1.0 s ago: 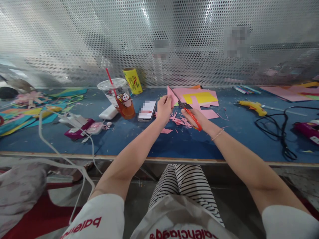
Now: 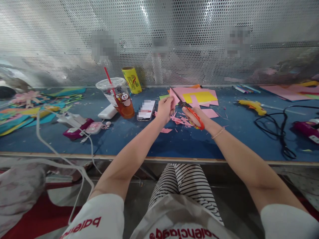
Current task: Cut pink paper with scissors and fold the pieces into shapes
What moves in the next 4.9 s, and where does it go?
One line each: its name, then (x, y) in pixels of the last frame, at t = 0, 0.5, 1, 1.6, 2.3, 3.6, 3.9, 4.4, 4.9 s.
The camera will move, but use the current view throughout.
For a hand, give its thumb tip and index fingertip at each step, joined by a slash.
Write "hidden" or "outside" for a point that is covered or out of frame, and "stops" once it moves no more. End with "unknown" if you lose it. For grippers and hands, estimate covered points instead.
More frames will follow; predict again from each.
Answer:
red and yellow handled scissors: (186, 109) (187, 108) (188, 108) (188, 108) (189, 108) (198, 117) stops
folded pink paper piece: (173, 98) (176, 99) (177, 99) (177, 99) (179, 101) (182, 102) (185, 107) stops
left hand: (175, 97)/(171, 103) (177, 99)/(172, 105) (178, 99)/(174, 106) (178, 99)/(174, 106) (180, 100)/(175, 107) (183, 104)/(181, 106) (183, 104)/(182, 105) (186, 106)/(185, 105) (186, 108)/(186, 108)
right hand: (182, 107)/(189, 118) (183, 106)/(186, 118) (183, 105)/(187, 117) (183, 105)/(188, 117) (184, 105)/(188, 116) (188, 106)/(188, 107) (186, 107)/(190, 111) (187, 107)/(194, 107) (188, 110)/(186, 104)

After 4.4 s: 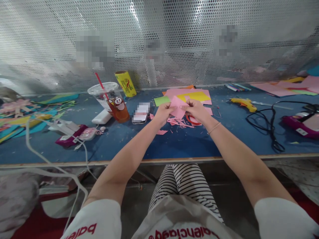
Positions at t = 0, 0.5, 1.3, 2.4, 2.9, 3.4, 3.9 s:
right hand: (180, 108)/(187, 107) (182, 111)/(180, 105) (182, 108)/(183, 102) (184, 108)/(183, 106) (185, 109)/(179, 106) (179, 113)/(179, 114) (182, 108)/(181, 107)

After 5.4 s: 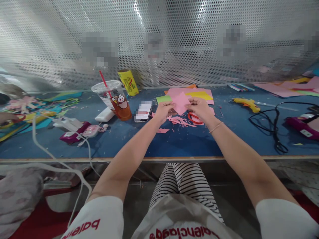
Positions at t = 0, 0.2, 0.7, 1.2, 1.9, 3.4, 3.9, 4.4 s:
right hand: (185, 107)/(186, 103) (187, 105)/(187, 102) (186, 104)/(183, 103) (182, 107)/(185, 97) (182, 108)/(185, 97) (187, 101)/(188, 101) (188, 99)/(188, 99) (189, 97)/(187, 98)

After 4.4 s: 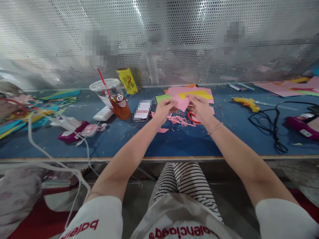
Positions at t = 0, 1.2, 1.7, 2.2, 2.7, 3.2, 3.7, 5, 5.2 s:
folded pink paper piece: (182, 104) (184, 104) (184, 103) (182, 103) (181, 106) (182, 106) (181, 109) (186, 107) (184, 110)
left hand: (178, 102)/(177, 103) (177, 103)/(178, 101) (176, 103)/(177, 100) (174, 100)/(173, 100) (179, 101)/(178, 103) (180, 105)/(178, 103) (180, 107)/(180, 107) (179, 110)/(180, 107) (183, 113)/(181, 114)
right hand: (189, 96)/(187, 97) (188, 98)/(190, 98) (188, 98)/(190, 98) (186, 99)/(189, 98) (184, 103)/(184, 101) (184, 103)/(185, 101) (181, 106)/(181, 106) (189, 99)/(189, 96) (185, 103)/(185, 99)

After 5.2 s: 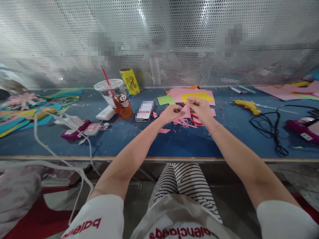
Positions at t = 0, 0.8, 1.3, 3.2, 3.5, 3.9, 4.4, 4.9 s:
red and yellow handled scissors: (194, 118) (194, 118) (194, 118) (183, 108) stops
folded pink paper piece: (186, 112) (183, 105) (182, 105) (163, 93) (163, 93) (163, 92) (162, 92) (165, 93)
left hand: (185, 114)/(183, 116) (179, 103)/(180, 98) (179, 106)/(180, 104) (170, 97)/(168, 97) (170, 96)/(167, 98) (169, 97)/(167, 98) (168, 96)/(167, 98) (171, 96)/(169, 99)
right hand: (187, 105)/(186, 101) (185, 107)/(188, 106) (187, 106)/(186, 105) (181, 114)/(183, 114) (180, 112)/(182, 114) (179, 112)/(185, 114) (179, 112)/(185, 114) (182, 110)/(184, 117)

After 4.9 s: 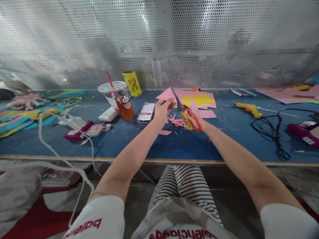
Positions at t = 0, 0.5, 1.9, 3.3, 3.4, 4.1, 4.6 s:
folded pink paper piece: (167, 95) (168, 95) (174, 102) (169, 97) stops
left hand: (173, 98)/(171, 100) (174, 99)/(173, 101) (178, 102)/(179, 102) (175, 100)/(174, 100) (175, 100)/(174, 101) stops

